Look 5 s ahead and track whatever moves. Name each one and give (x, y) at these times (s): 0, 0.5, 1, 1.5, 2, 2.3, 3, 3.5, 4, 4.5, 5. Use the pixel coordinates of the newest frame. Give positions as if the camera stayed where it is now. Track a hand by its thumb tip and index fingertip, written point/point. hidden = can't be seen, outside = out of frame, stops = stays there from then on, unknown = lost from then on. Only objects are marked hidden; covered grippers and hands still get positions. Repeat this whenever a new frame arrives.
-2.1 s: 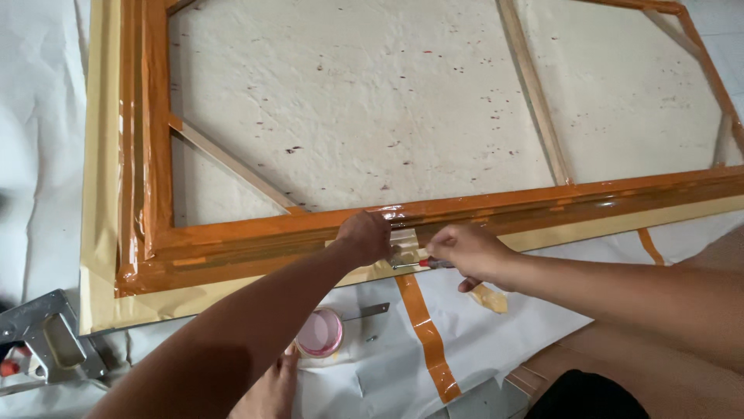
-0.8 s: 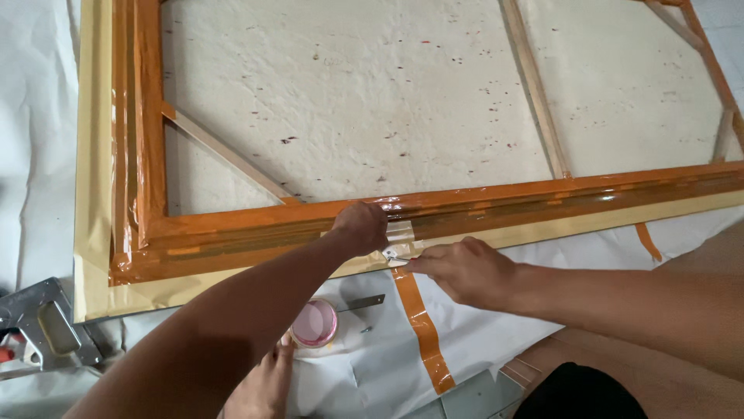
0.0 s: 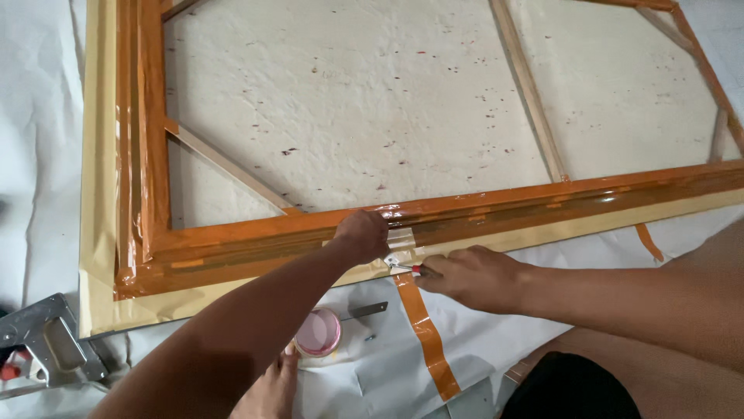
right hand: (442, 280)/(425, 280) (436, 255)/(443, 243) (444, 280)/(420, 282) (436, 265)/(432, 256) (448, 287)/(427, 281) (428, 279)/(409, 271) (439, 280)/(418, 276) (428, 267)/(423, 245) (434, 281)/(423, 276) (427, 264)/(423, 253) (433, 280)/(414, 281)

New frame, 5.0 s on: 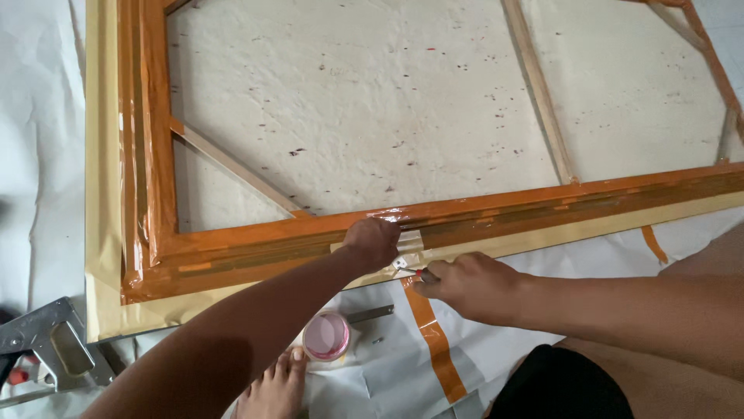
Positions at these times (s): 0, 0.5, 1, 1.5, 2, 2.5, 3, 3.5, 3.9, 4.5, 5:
screwdriver with red and dark handle: (423, 276) (432, 267) (420, 271) (443, 269) (487, 236) (488, 248) (487, 249) (471, 273) (449, 288) (441, 282) (423, 279)
left hand: (394, 248)/(390, 245) (397, 250)/(389, 246) (396, 249)/(384, 248) (395, 247)/(388, 250) (377, 306)/(405, 268) (383, 286)/(384, 275) (390, 254)/(390, 253) (382, 289)/(394, 280) (369, 294)/(401, 274) (371, 294)/(399, 273) (393, 251)/(396, 258)
right hand: (448, 285)/(428, 286) (441, 265)/(442, 247) (442, 279)/(421, 279) (455, 249)/(455, 257) (498, 236)/(485, 235) (495, 252)/(476, 255) (490, 256)/(476, 260) (488, 287)/(475, 269) (461, 302)/(451, 290) (458, 297)/(445, 281) (469, 308)/(424, 278)

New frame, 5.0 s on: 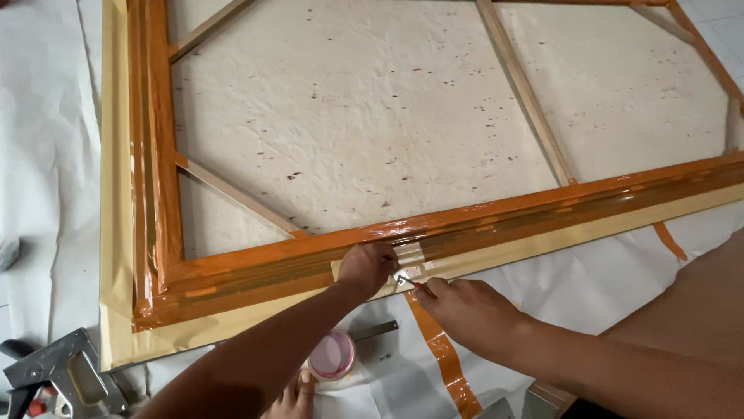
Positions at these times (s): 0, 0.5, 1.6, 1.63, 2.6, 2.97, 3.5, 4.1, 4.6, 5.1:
screwdriver with red and dark handle: (421, 287) (432, 288) (432, 278) (430, 281) (426, 279) (426, 281) (513, 226) (498, 239) (458, 268) (443, 286)
left hand: (391, 263)/(395, 269) (390, 261)/(396, 267) (397, 264)/(398, 262) (397, 264)/(398, 262) (397, 263)/(398, 259) (396, 265)/(398, 263) (384, 298)/(396, 269) (399, 271)/(393, 267) (390, 265)/(390, 270) (392, 265)/(394, 270)
right hand: (470, 314)/(421, 286) (446, 289)/(438, 284) (427, 300)/(439, 274) (439, 298)/(437, 277) (452, 287)/(429, 287) (433, 284)/(423, 273) (517, 233)/(508, 227) (506, 244)/(495, 246) (472, 279)/(470, 263) (462, 292)/(450, 278)

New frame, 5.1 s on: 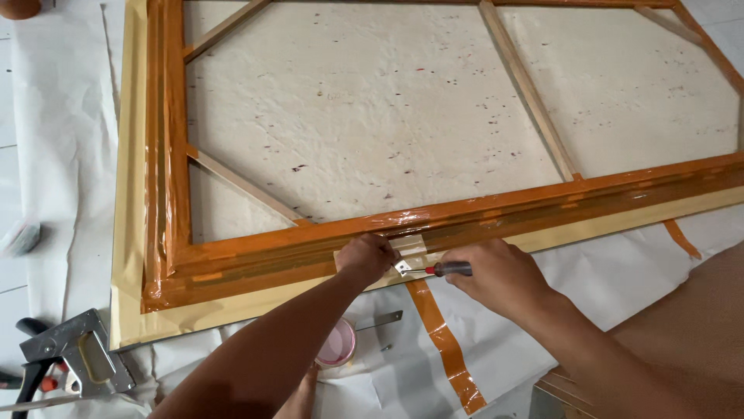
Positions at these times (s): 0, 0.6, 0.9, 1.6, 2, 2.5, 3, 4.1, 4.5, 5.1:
screwdriver with red and dark handle: (437, 269) (431, 268) (430, 268) (420, 266) (419, 269) (418, 269) (411, 261) (469, 257) (481, 249) (465, 259)
left hand: (390, 256)/(392, 260) (390, 255)/(392, 261) (389, 256)/(392, 262) (390, 260)/(391, 262) (389, 256)/(390, 264) (387, 254)/(388, 263) (387, 256)/(385, 263) (388, 357)/(383, 341) (397, 347)/(399, 337) (401, 264)/(400, 263)
right hand: (455, 274)/(444, 262) (445, 272)/(442, 269) (445, 274)/(449, 278) (429, 267)/(431, 273) (440, 270)/(434, 276) (428, 274)/(419, 276) (443, 270)/(424, 276) (483, 259)/(476, 254) (491, 252)/(484, 247) (479, 263)/(473, 253)

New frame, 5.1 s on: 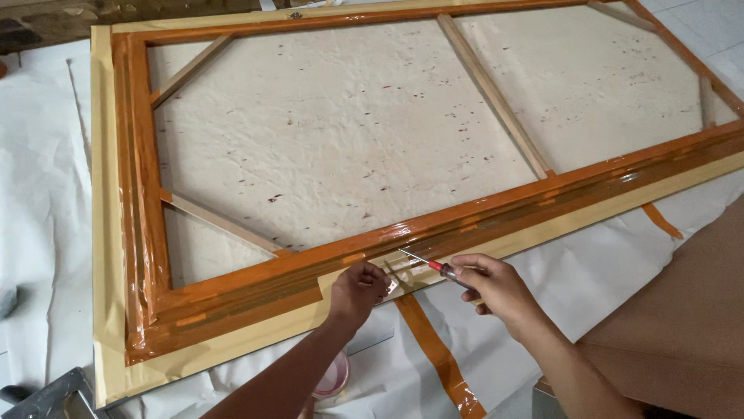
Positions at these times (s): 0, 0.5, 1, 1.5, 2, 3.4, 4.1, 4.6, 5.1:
screwdriver with red and dark handle: (444, 270) (439, 269) (433, 272) (431, 274) (417, 290) (419, 296) (418, 289) (419, 296) (419, 303)
small dark screw: hidden hidden (381, 254) (380, 258) hidden hidden hidden (387, 289) (386, 289)
left hand: (385, 281)/(384, 280) (378, 258)/(391, 264) (368, 248)/(377, 255) (376, 250)/(381, 257) (389, 270)/(398, 274) (401, 294)/(404, 292) (416, 284)/(416, 297) (417, 313)/(428, 312) (361, 275)/(365, 270)
right hand: (457, 273)/(451, 263) (455, 269)/(444, 266) (444, 276)/(437, 272) (441, 277)/(436, 276) (435, 305)/(414, 288) (425, 304)/(417, 300) (420, 288)/(430, 300) (432, 295)/(422, 298) (480, 323)/(423, 304)

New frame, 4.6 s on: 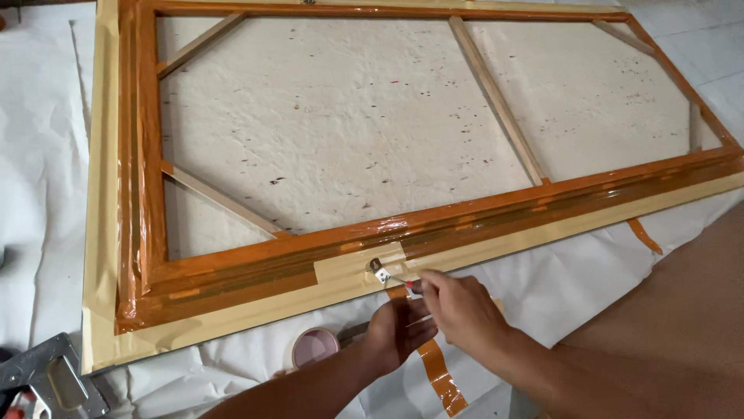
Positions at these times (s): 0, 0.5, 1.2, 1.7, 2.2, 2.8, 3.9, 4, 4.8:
left hand: (411, 304)/(422, 303) (359, 263)/(362, 259) (373, 261)/(376, 267) (370, 265)/(375, 268) (373, 262)/(375, 265) (362, 278)/(377, 269) (374, 293)/(389, 270) (375, 298)/(386, 270) (373, 261)/(378, 267)
right hand: (430, 285)/(419, 288) (473, 316)/(420, 294) (438, 312)/(417, 287) (473, 316)/(429, 300) (423, 316)/(421, 271) (424, 296)/(408, 282) (437, 303)/(420, 298) (434, 308)/(412, 294) (423, 286)/(425, 281)

